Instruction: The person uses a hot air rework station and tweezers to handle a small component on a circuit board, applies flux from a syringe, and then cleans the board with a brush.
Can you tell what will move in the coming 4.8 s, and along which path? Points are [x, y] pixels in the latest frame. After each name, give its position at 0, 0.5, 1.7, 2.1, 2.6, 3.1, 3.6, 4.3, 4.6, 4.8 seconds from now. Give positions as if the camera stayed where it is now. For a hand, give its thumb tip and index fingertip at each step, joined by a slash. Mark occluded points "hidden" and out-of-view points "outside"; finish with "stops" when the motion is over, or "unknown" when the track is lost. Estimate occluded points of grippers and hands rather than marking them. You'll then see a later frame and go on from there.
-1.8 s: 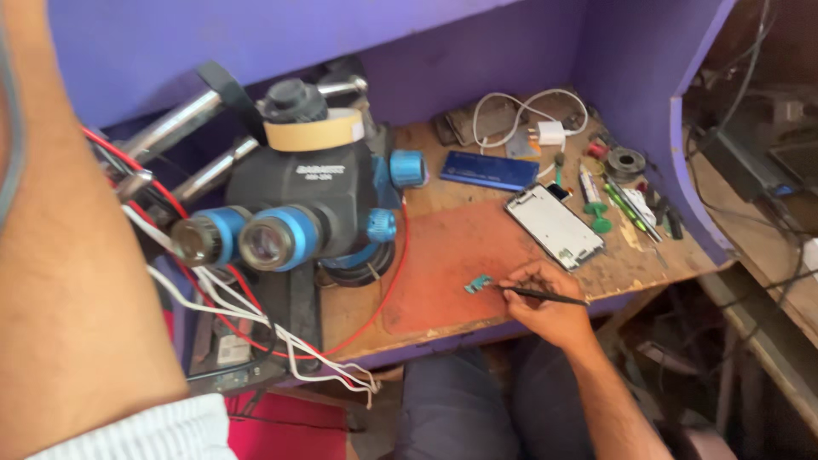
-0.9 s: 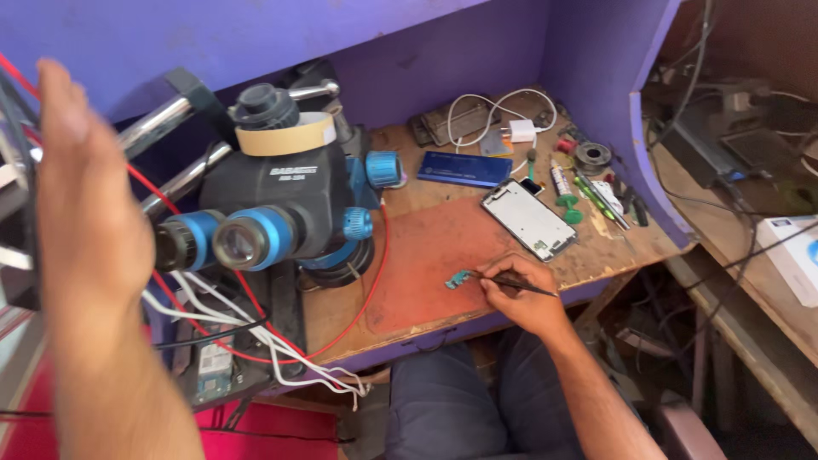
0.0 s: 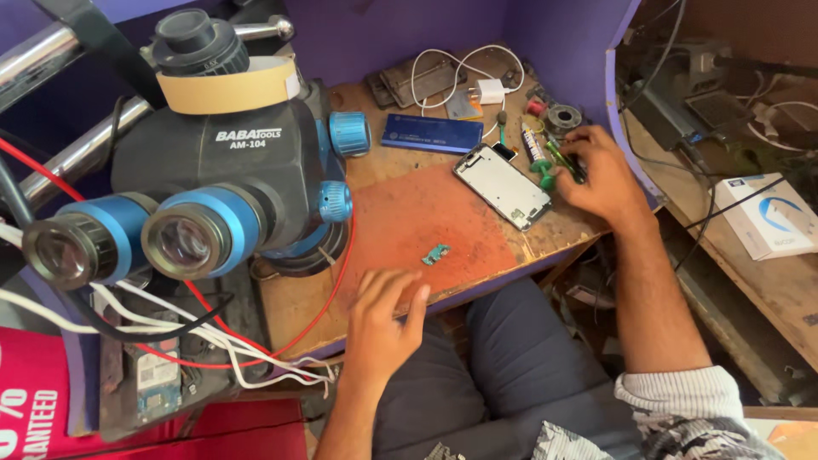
black tweezers: [565, 160] hidden [541, 160] stops
green toothbrush: [501, 132] [505, 123] [468, 245] [449, 261] [446, 267] [442, 256] [445, 266] [440, 252] [438, 253] [442, 269]
small teal circuit board: [436, 254] [436, 254] [427, 246] stops
left hand: [424, 288]/[417, 277] [428, 272]/[411, 250] [416, 256]/[410, 247] stops
right hand: [565, 173]/[566, 148] [501, 128]/[522, 121] [486, 274]/[475, 234] [472, 294]/[448, 252] [467, 305]/[448, 260] [464, 296]/[449, 251] [465, 299]/[445, 253] [461, 292]/[443, 250] [459, 290]/[444, 246] [459, 300]/[442, 251]

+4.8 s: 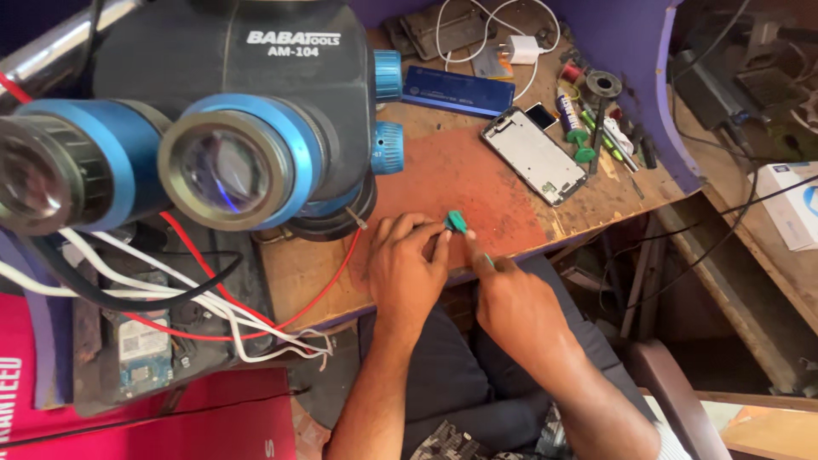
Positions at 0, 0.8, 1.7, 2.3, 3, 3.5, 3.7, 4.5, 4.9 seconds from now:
green toothbrush: [477, 247] [476, 228] [482, 254] [510, 240] [532, 231] [482, 254] [480, 246] stops
right hand: [488, 281]/[474, 227] [487, 270]/[476, 221] [493, 301]/[480, 247] [521, 277]/[509, 232] [543, 260]/[537, 220] [489, 303]/[479, 246] [483, 293]/[480, 234] stops

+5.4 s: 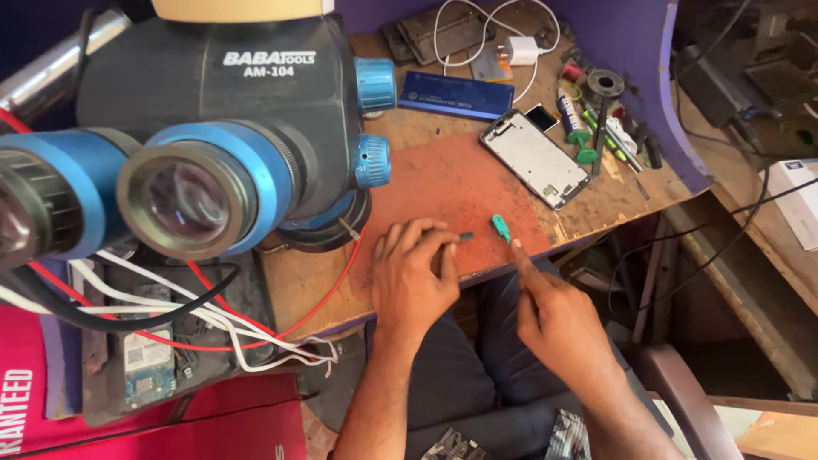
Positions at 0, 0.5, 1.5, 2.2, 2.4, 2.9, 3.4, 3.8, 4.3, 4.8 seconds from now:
green toothbrush: [516, 250] [495, 259] [493, 265] [519, 215] [517, 203] stops
small teal circuit board: [463, 238] [459, 248] [452, 241] [508, 316] [538, 347] [560, 383] [567, 353] [507, 276] [529, 308] [543, 296]
left hand: [448, 243]/[448, 235] [456, 253]/[449, 240] [452, 247]/[442, 242] [485, 315]/[481, 296] [520, 346]/[518, 325] [579, 400]/[555, 363] [559, 365]/[560, 352] [509, 285]/[506, 258] [530, 319]/[527, 295] [535, 313]/[536, 294]
right hand: [526, 297]/[513, 239] [508, 306]/[494, 254] [515, 309]/[495, 260] [520, 245]/[523, 226] [547, 364]/[561, 328] [578, 389]/[594, 356] [561, 353]/[582, 351] [522, 288]/[529, 272] [535, 313]/[554, 306] [541, 307]/[554, 297]

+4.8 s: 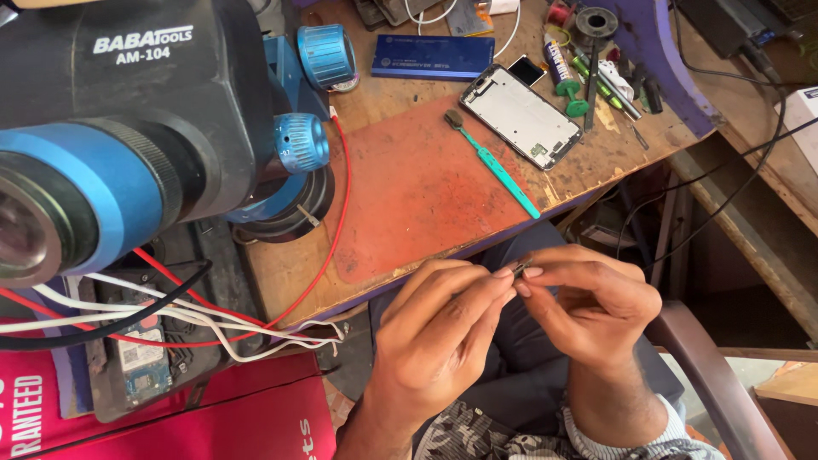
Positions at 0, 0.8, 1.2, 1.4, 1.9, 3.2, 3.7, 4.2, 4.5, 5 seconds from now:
small teal circuit board: [519, 268] [524, 272] [525, 268] [527, 266] [522, 263] [517, 284] [515, 281] [514, 279] [509, 270] [502, 264]
left hand: [507, 288]/[501, 271] [515, 289]/[507, 271] [511, 291]/[511, 272] [508, 294]/[519, 273] [511, 287]/[507, 267] [520, 307]/[504, 269] [515, 302]/[500, 266] [513, 303]/[494, 263] [499, 290]/[484, 264] [483, 269]/[479, 274]
right hand: [523, 278]/[536, 267] [534, 275]/[547, 273] [531, 273]/[541, 268] [523, 270]/[536, 272] [525, 265]/[535, 261] [549, 285]/[576, 250] [545, 284]/[559, 255] [546, 284]/[558, 256] [537, 272]/[547, 249] [527, 271]/[524, 249]

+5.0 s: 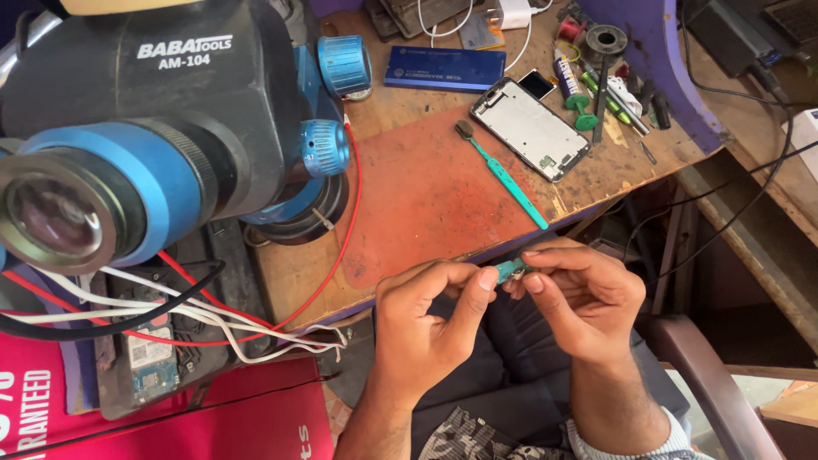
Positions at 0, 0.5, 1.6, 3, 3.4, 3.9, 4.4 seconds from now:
small teal circuit board: [509, 270] [525, 287] [533, 311] [441, 214] stops
left hand: [490, 274]/[486, 278] [513, 304]/[506, 281] [520, 329]/[510, 304] [447, 220]/[438, 207] stops
right hand: [533, 278]/[531, 256] [542, 292]/[547, 272] [553, 317]/[565, 302] [507, 214]/[504, 192] stops

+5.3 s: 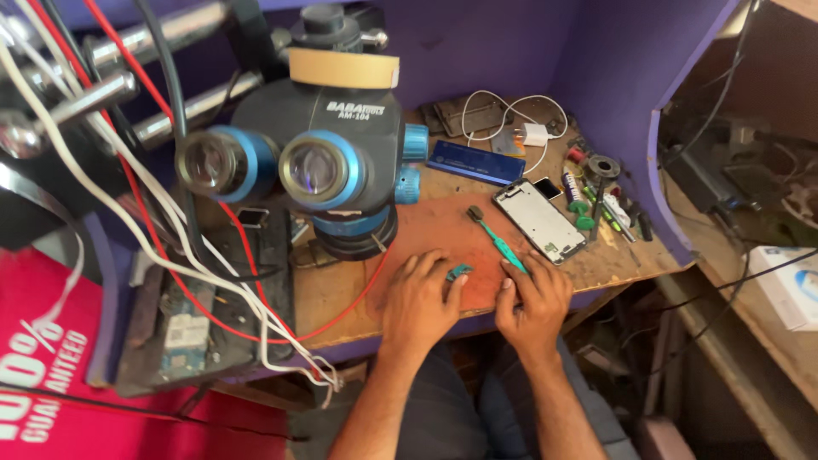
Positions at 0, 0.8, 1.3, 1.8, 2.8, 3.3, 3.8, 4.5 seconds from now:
green toothbrush: [501, 244] [501, 244] [501, 244] [511, 268] [481, 300] [483, 291] stops
left hand: [461, 277]/[449, 262] [456, 275]/[447, 263] [458, 274]/[444, 257] [451, 269]/[445, 261] [446, 269]/[443, 263] [450, 270]/[444, 260] stops
right hand: [508, 281]/[506, 262] [502, 278]/[500, 260] [504, 277]/[501, 259] [523, 285]/[531, 272] [496, 340]/[491, 310] [492, 325]/[492, 294] stops

